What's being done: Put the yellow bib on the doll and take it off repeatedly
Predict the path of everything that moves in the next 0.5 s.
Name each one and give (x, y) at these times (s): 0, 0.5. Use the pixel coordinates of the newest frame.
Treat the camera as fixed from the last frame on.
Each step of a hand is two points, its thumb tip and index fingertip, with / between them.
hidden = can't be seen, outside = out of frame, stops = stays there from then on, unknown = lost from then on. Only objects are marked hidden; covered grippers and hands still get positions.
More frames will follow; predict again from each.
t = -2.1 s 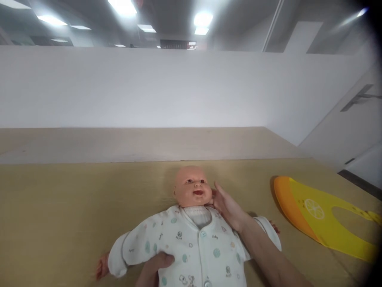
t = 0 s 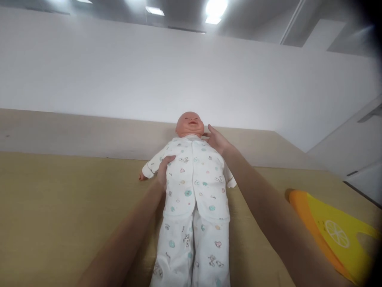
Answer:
right hand: (208, 124)/(199, 133) (206, 136)/(198, 144)

